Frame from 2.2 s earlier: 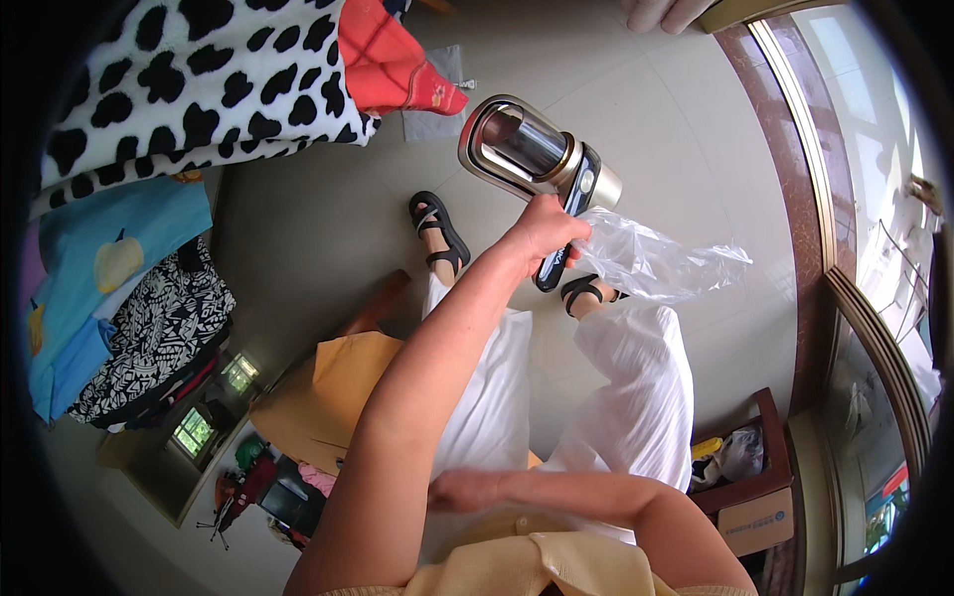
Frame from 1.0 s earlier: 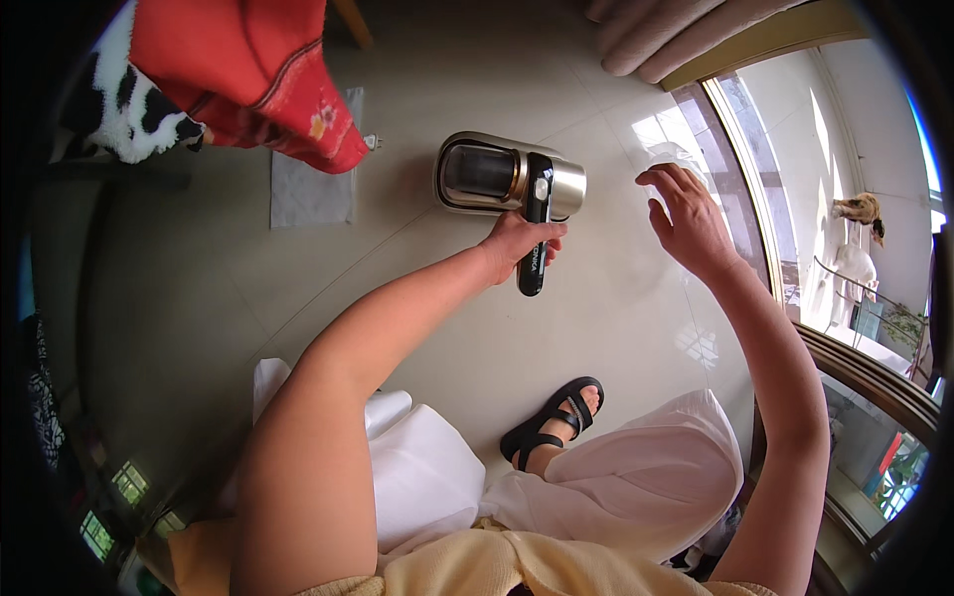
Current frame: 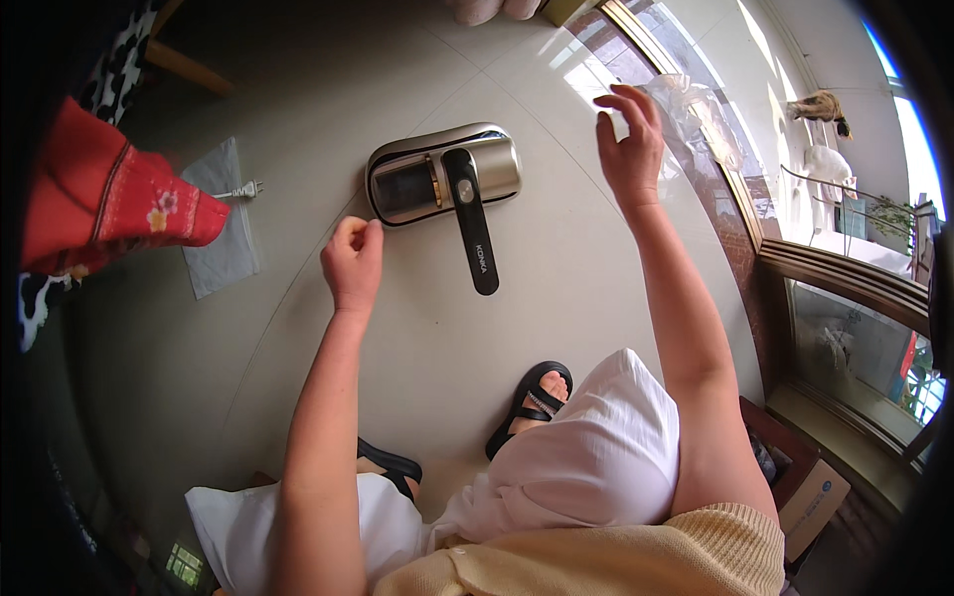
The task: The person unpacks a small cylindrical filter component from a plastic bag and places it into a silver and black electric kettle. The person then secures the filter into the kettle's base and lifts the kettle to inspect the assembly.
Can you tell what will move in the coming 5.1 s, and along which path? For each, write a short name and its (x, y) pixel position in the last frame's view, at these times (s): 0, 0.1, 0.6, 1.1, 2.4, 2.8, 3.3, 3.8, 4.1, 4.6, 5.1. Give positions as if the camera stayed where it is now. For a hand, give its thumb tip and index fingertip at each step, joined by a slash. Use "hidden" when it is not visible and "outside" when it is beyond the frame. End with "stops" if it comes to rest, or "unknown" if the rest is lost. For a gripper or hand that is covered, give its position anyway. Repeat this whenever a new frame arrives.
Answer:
gold and black handheld vacuum: (444, 176) (444, 176) (444, 176) (444, 176) (444, 176) (438, 173) (451, 194) (451, 206) (450, 207) (450, 189) (439, 137)
clear plastic bag: (689, 122) (666, 114) (517, 82) (547, 226) (539, 295) stops
white wipe sheet: (218, 223) (218, 223) (218, 223) (278, 275) (300, 247) (292, 247) stops
smoky gold-rimmed dust cup: (405, 188) (405, 188) (405, 188) (405, 188) (405, 188) (402, 186) (420, 216) (415, 242) (413, 246) (391, 230) (352, 250)
black cylindrical filter insert: hidden hidden hidden hidden hidden hidden hidden hidden hidden (412, 212) (359, 245)
left hand: (374, 220)/(370, 236) (317, 242)/(315, 244) (256, 254)/(236, 254) (301, 319)/(298, 314) (298, 339)/(297, 302) (388, 306)/(393, 296) (362, 250)/(363, 240) (414, 272)/(387, 224) (413, 271)/(387, 227) (399, 264)/(367, 222) (372, 276)/(323, 242)
right hand: (607, 113)/(602, 103) (685, 118)/(687, 103) (615, 149)/(598, 133) (555, 295)/(560, 287) (480, 241)/(493, 222) (464, 193)/(454, 216) (506, 195)/(489, 239) (500, 212)/(489, 263) (491, 220)/(490, 267) (491, 195)/(486, 246) (472, 120)/(470, 169)

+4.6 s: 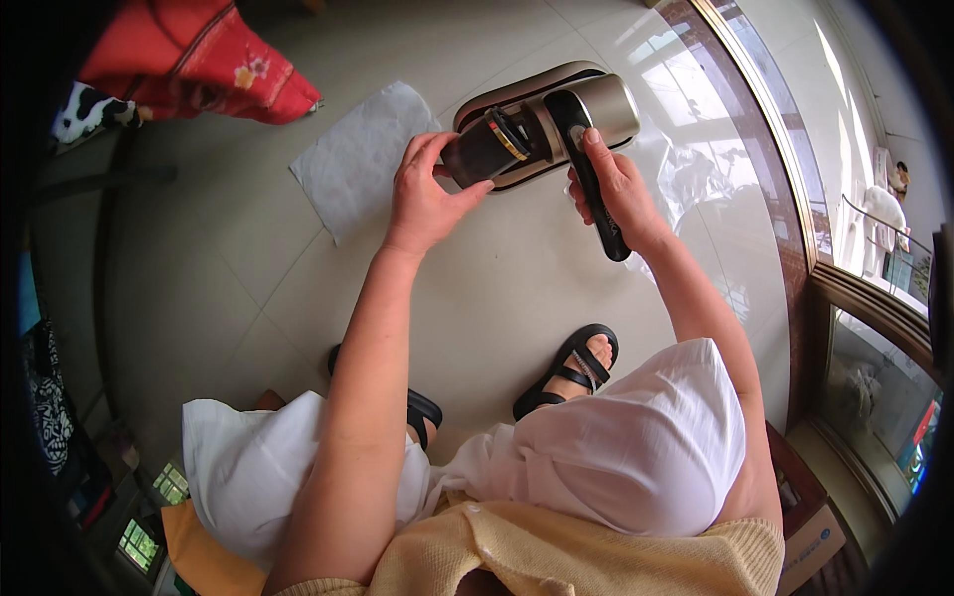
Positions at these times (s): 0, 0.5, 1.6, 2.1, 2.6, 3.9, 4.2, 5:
gold and black handheld vacuum: (549, 121) (540, 78) (528, 76) stops
clear plastic bag: (683, 186) (683, 186) (650, 190) (645, 227) stops
smoky gold-rimmed dust cup: (483, 150) (439, 158) (479, 155) (533, 188) (565, 236) (542, 232) (555, 231) (583, 219)
black cylindrical filter insert: (507, 137) (449, 157) (478, 156) (534, 192) (568, 242) (579, 231) (615, 230) (674, 250)
left hand: (485, 184)/(460, 138) (455, 190)/(414, 146) (494, 187)/(460, 138) (530, 212)/(514, 160) (548, 257)/(552, 206) (536, 247)/(540, 203) (547, 245)/(551, 197) (561, 239)/(564, 186)
right hand: (591, 128)/(575, 181) (575, 67)/(565, 113) (693, 203)/(699, 212) (568, 243)/(578, 222) (564, 276)/(579, 261) (583, 264)/(592, 246) (625, 261)/(629, 242) (694, 265)/(680, 264)

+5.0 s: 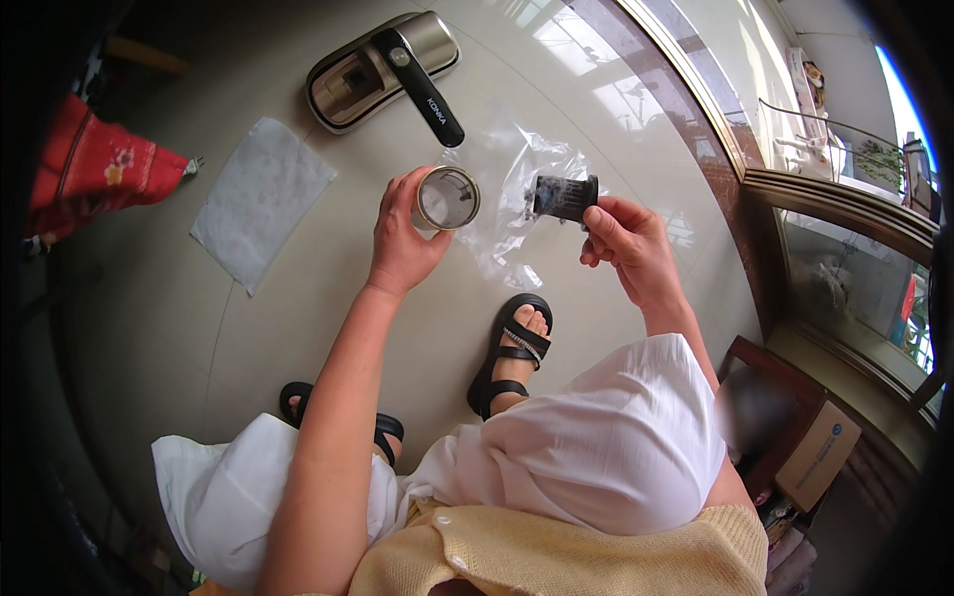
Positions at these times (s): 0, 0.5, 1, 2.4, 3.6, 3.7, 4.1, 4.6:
clear plastic bag: (517, 194) (517, 194) (517, 194) (517, 194) (545, 205) (543, 211) (518, 191) (486, 189)
smoky gold-rimmed dust cup: (446, 198) (448, 201) (449, 192) (278, 196) stops
black cylindrical filter insert: (565, 198) (570, 195) (564, 193) (583, 183) (527, 225) (521, 215) (498, 203) (475, 194)
left hand: (449, 222)/(434, 169) (459, 217)/(441, 164) (452, 216)/(429, 165) (514, 281)/(521, 248) (488, 254)/(477, 176) (484, 255)/(480, 183) (467, 243)/(469, 178) (420, 209)/(409, 173)
right hand: (589, 208)/(578, 211) (596, 198)/(583, 208) (589, 196)/(579, 207) (609, 192)/(596, 197) (531, 257)/(539, 233) (525, 245)/(535, 225) (502, 226)/(508, 208) (483, 196)/(490, 201)

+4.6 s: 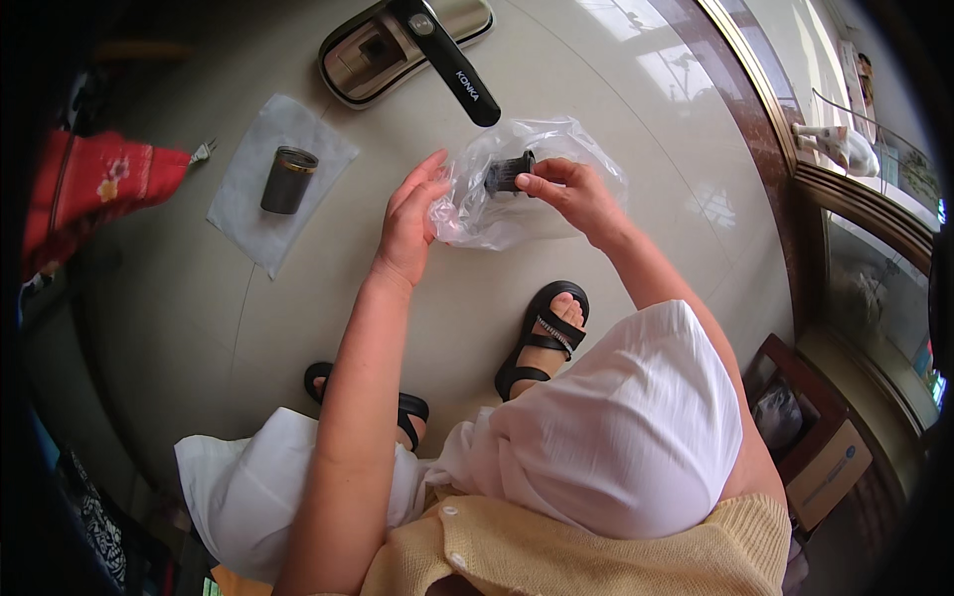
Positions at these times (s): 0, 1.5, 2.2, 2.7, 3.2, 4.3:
black cylindrical filter insert: (510, 174) (495, 164) (491, 147) (496, 181) (496, 186) (505, 178)
left hand: (448, 194)/(437, 150) (484, 205)/(425, 176) (446, 171)/(449, 141) (473, 193)/(485, 161) (492, 200)/(493, 175) (484, 183)/(480, 157)
right hand: (519, 179)/(527, 182) (512, 142)/(519, 172) (496, 146)/(501, 157) (521, 149)/(528, 184) (514, 152)/(531, 188) (517, 164)/(526, 189)

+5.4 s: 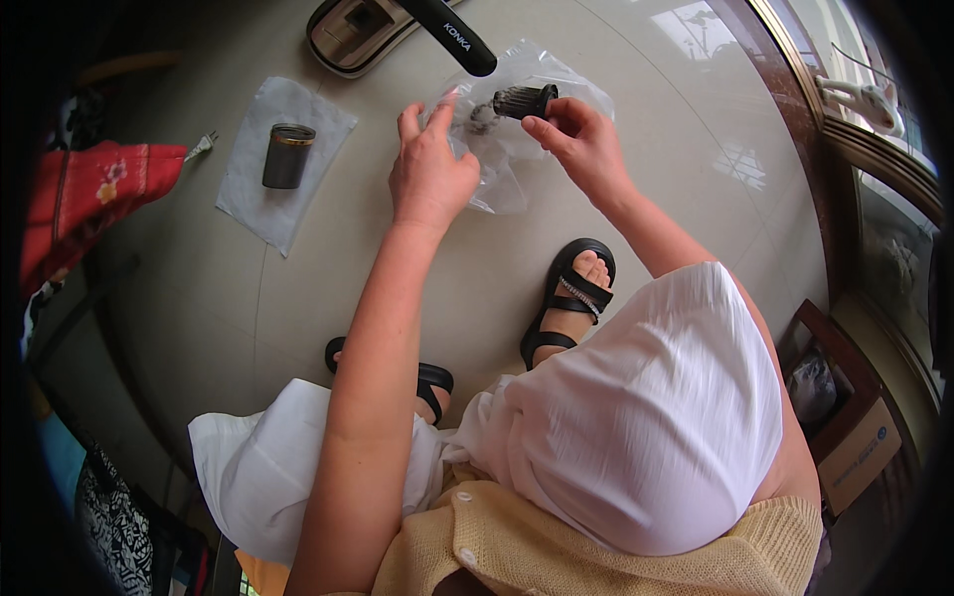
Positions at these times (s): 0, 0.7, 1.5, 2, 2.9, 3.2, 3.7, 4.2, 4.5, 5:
clear plastic bag: (525, 122) (513, 112) (513, 125) (515, 124) (502, 149) (513, 144) (496, 136) (577, 82) (577, 68) (593, 47)
black cylindrical filter insert: (525, 103) (546, 104) (518, 135) (508, 160) (485, 160) (498, 152) (482, 149) (570, 94) (574, 82) (591, 60)
left hand: (458, 152)/(449, 99) (451, 134)/(443, 124) (446, 166)/(483, 158) (488, 150)/(511, 146) (503, 165)/(503, 163) (503, 160)/(516, 154) (498, 143)/(499, 143) (556, 189)/(549, 176) (469, 302)/(475, 272) (315, 353)/(332, 314)
right hand: (524, 121)/(539, 122) (546, 110)/(548, 118) (511, 153)/(519, 143) (529, 176)/(534, 162) (509, 151)/(517, 144) (531, 171)/(530, 134) (507, 167)/(533, 133) (553, 120)/(594, 86) (568, 107)/(605, 76) (581, 88)/(618, 63)

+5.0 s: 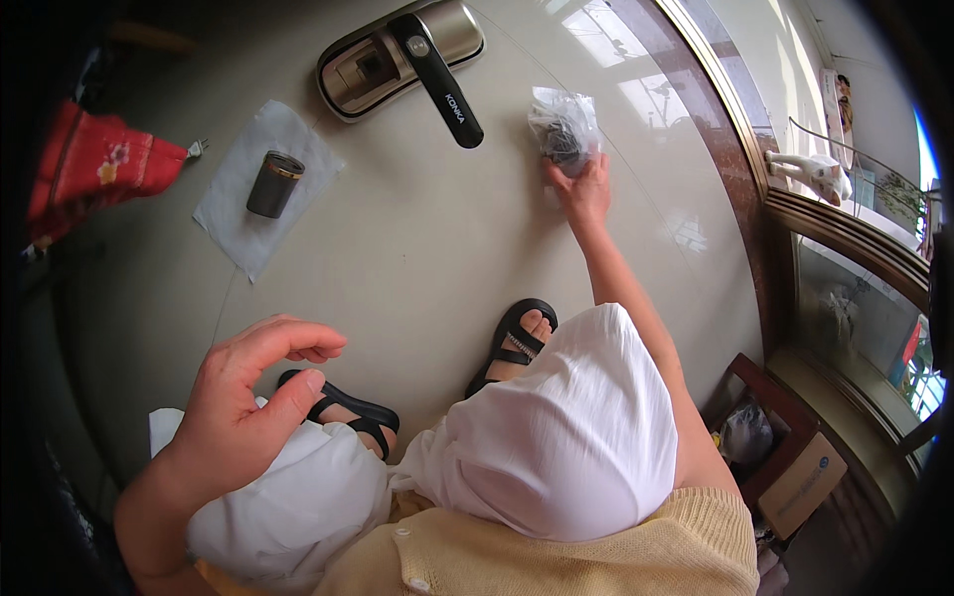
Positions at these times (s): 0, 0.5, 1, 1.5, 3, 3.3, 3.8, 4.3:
clear plastic bag: (565, 130) (560, 132) (551, 130) (556, 116) (540, 131) (534, 138) (456, 195) (448, 221)
black cylindrical filter insert: (560, 142) (561, 147) (539, 136) (545, 118) (539, 143) (531, 148) (462, 223) (442, 232)
left hand: (313, 384)/(335, 351) (324, 486)/(344, 457) (304, 472)/(324, 436) (298, 464)/(315, 428) (307, 432)/(327, 400) (404, 312)/(413, 304) (467, 198)/(471, 194) (410, 207)/(433, 197)
right hand: (547, 167)/(584, 146) (544, 164)/(581, 141) (530, 154)/(565, 140) (534, 156)/(561, 122) (530, 170)/(568, 150) (523, 178)/(560, 153) (472, 262)/(489, 203) (494, 238)/(481, 213)

